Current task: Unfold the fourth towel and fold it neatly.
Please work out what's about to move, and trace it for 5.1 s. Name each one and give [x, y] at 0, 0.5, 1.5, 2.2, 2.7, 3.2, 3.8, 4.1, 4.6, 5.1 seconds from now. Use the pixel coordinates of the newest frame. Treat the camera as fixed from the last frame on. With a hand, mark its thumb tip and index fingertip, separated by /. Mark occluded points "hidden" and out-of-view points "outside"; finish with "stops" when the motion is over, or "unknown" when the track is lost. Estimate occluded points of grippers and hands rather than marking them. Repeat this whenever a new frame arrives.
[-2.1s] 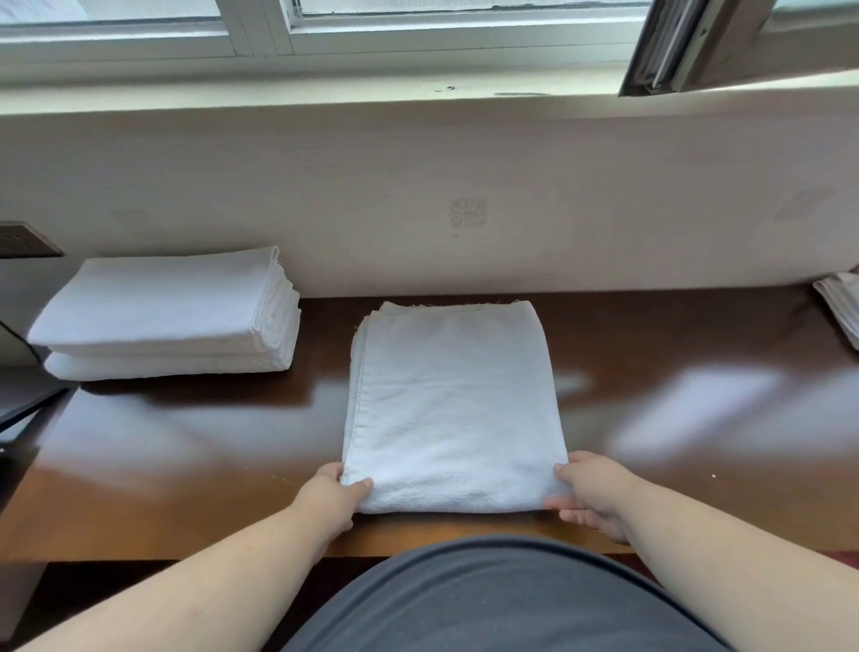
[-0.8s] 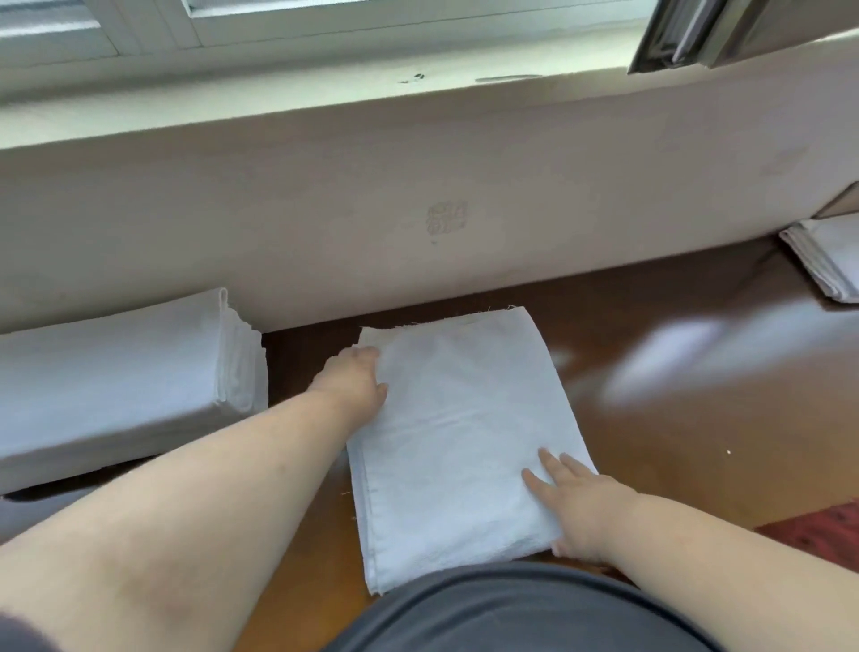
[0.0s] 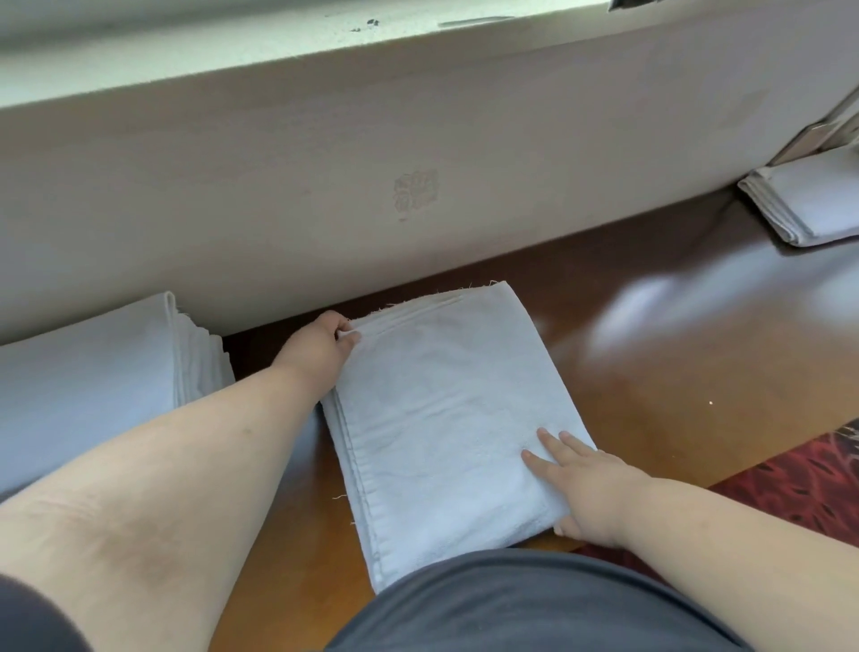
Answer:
white folded towel: [450, 428] [451, 430] [447, 428] [449, 434] [457, 429] [463, 434] [462, 443] [462, 442] [460, 444] [498, 481]
left hand: [358, 333]/[348, 334] [363, 369]/[323, 346] [336, 331]/[330, 343] [367, 410]/[346, 414] [387, 476]/[355, 487] [386, 532]/[382, 539] [385, 543]/[343, 550] [486, 551]/[463, 485] [393, 597]/[404, 526] [413, 622]/[405, 559]
right hand: [555, 517]/[521, 444] [559, 518]/[522, 443] [563, 523]/[521, 444] [560, 483]/[553, 431] [573, 475]/[568, 436] [584, 456]/[574, 441] [591, 465]/[580, 417] [546, 544]/[508, 465] [593, 513]/[560, 471] [643, 510]/[622, 506]

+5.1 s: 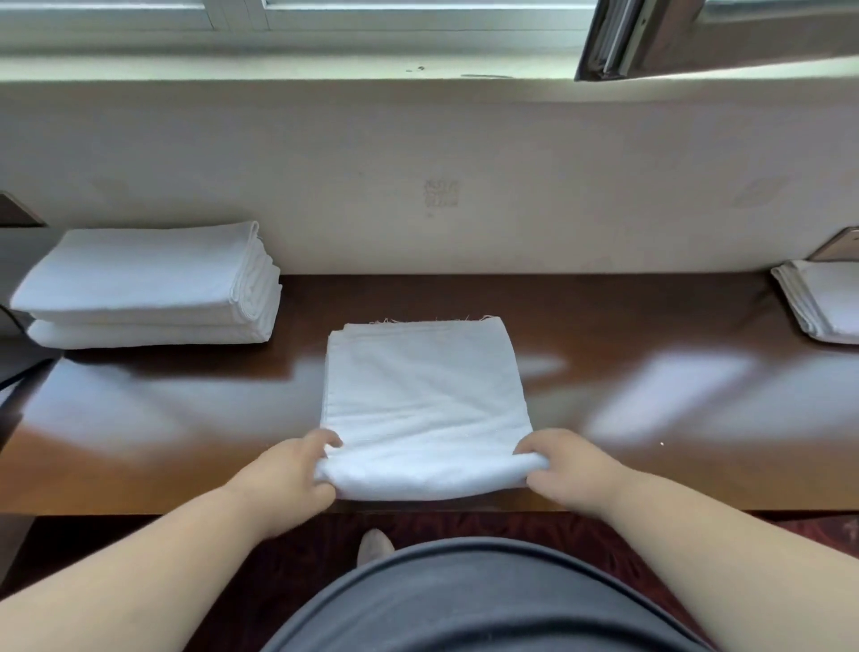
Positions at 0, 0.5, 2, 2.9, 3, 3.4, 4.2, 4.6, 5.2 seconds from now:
white folded towel: [425, 410] [421, 365] [416, 356] [417, 363] [417, 364] [411, 324] [407, 299] [164, 275] outside
left hand: [325, 482]/[339, 445] [319, 334]/[301, 321] [412, 364]/[399, 325] [358, 359]/[354, 378] [355, 362]/[354, 378] [324, 301]/[295, 289] [251, 283]/[250, 246] outside outside
right hand: [536, 475]/[521, 469] [517, 321]/[532, 301] [431, 346]/[444, 314] [490, 346]/[497, 354] [491, 346]/[498, 347] [508, 302]/[522, 259] [560, 253]/[538, 220] [372, 210]/[351, 162] [161, 178]/[131, 141]

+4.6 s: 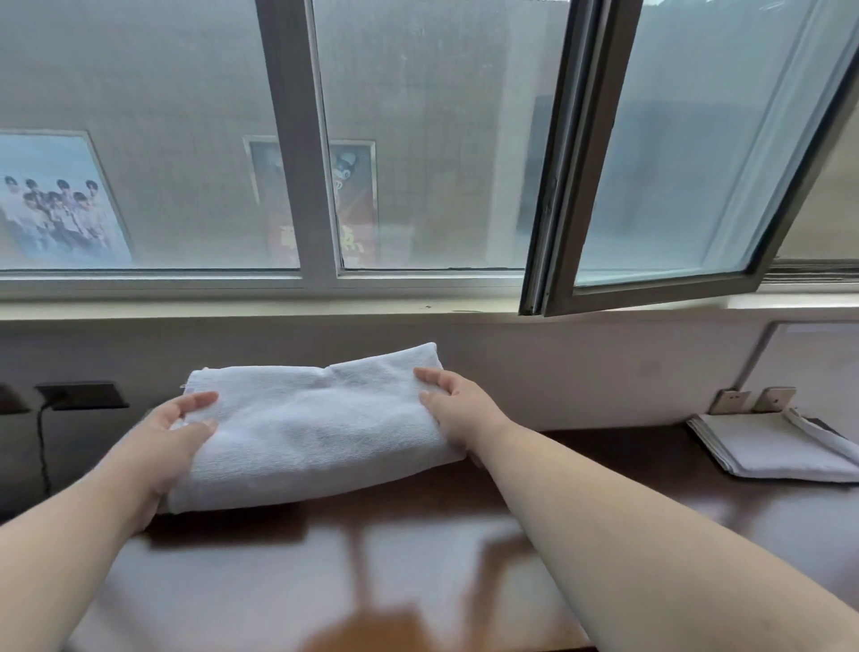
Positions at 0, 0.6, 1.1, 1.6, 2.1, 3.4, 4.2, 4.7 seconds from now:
white folded towel: [315, 430] [205, 402] [201, 355] [185, 354] [184, 361] [238, 379] [206, 408] [229, 438]
left hand: [217, 419]/[222, 393] [85, 374]/[78, 372] [95, 352]/[86, 340] [101, 341]/[91, 327] [104, 354]/[101, 347] [101, 345]/[166, 370] [113, 388]/[112, 359] [136, 413]/[128, 406]
right hand: [423, 392]/[411, 369] [303, 378]/[294, 361] [276, 328]/[271, 309] [241, 336]/[243, 320] [225, 326]/[233, 309] [306, 349]/[304, 328] [246, 383]/[265, 358] [258, 406]/[287, 415]

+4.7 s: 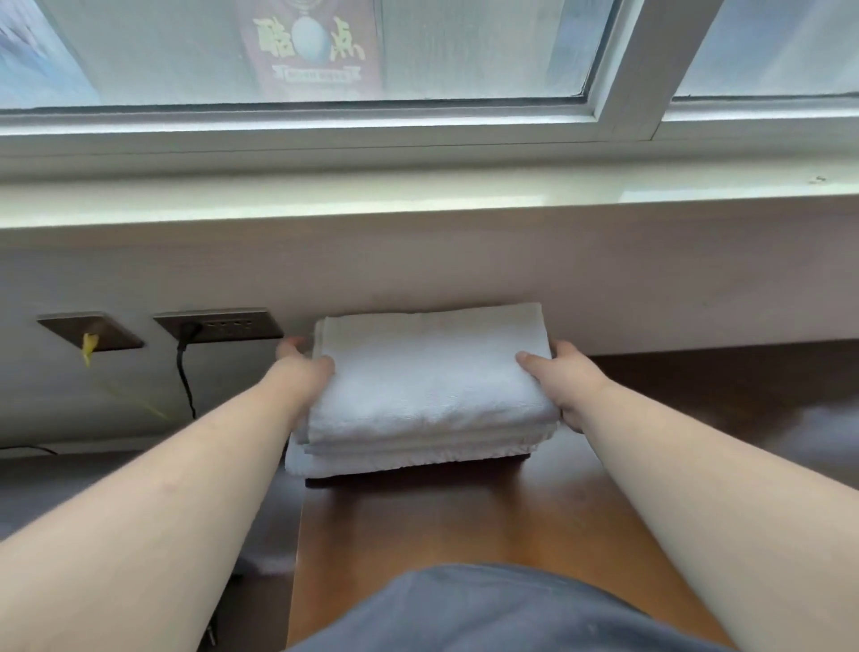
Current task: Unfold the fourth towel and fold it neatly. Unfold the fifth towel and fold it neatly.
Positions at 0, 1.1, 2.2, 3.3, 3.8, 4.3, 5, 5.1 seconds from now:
left hand: [325, 359]/[299, 343] [300, 334]/[320, 373] [425, 397]/[408, 344] [538, 337]/[516, 285] outside unknown
right hand: [515, 351]/[529, 351] [519, 342]/[511, 378] [439, 348]/[460, 316] [632, 321]/[656, 287] outside unknown

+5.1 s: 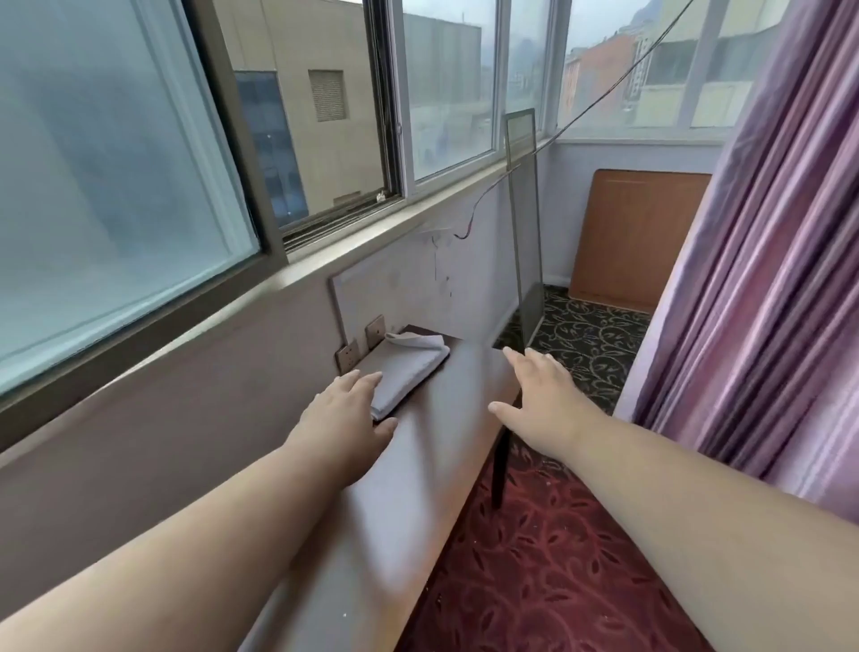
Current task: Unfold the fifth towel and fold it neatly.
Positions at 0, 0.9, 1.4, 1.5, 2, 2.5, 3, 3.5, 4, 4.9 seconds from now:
white folded towel: [403, 368] [403, 368] [403, 368] [403, 368] [403, 368] [397, 369] [396, 371] [391, 361] [392, 350] [341, 391]
left hand: [396, 414]/[375, 367] [389, 348]/[366, 327] [389, 347]/[368, 329] [391, 345]/[370, 327] [401, 340]/[378, 328] [405, 388]/[378, 399] [378, 378]/[370, 409] [372, 366]/[353, 365] [375, 343]/[344, 347] [313, 374]/[297, 400]
right hand: [490, 399]/[511, 343] [428, 349]/[416, 323] [416, 354]/[400, 341] [413, 356]/[395, 345] [417, 353]/[403, 341] [428, 351]/[426, 338] [424, 346]/[437, 348] [417, 342]/[398, 327] [401, 324]/[393, 298] [345, 354]/[343, 372]

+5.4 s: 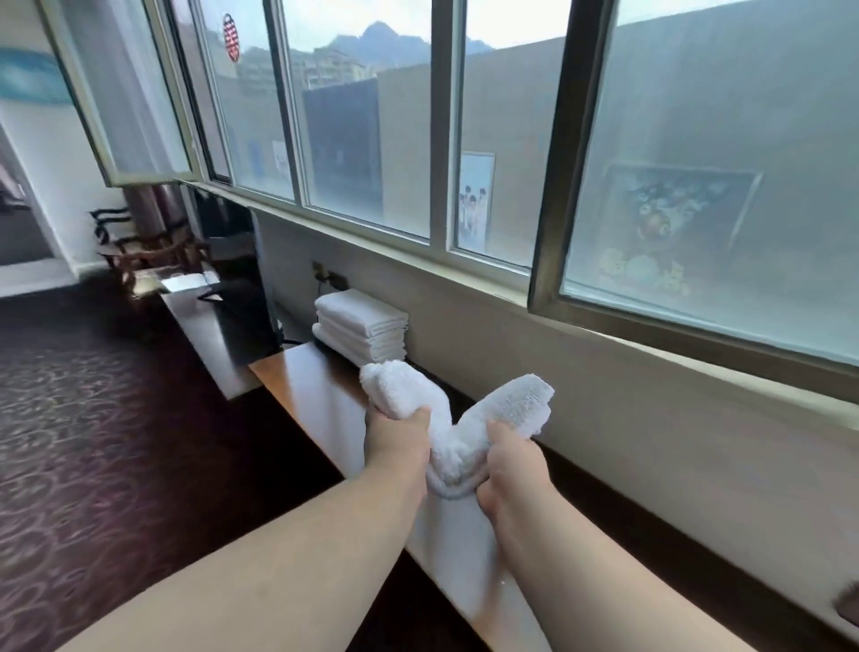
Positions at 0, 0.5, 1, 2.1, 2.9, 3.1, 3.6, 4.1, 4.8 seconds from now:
white folded towel: [454, 441] [357, 367] [320, 308] [345, 268] [374, 272] [374, 279] [381, 301] [375, 325] [379, 332]
left hand: [419, 401]/[388, 394] [263, 347]/[237, 340] [252, 284]/[238, 283] [275, 224]/[287, 239] [312, 223]/[322, 231] [317, 232]/[324, 238] [327, 261]/[332, 264] [329, 287]/[328, 294] [335, 288]/[336, 291]
right hand: [491, 426]/[488, 420] [396, 350]/[406, 351] [352, 277]/[351, 283] [346, 231]/[342, 244] [365, 251]/[371, 251] [364, 257]/[363, 258] [369, 287]/[372, 288] [372, 307]/[368, 310] [380, 311]/[390, 315]

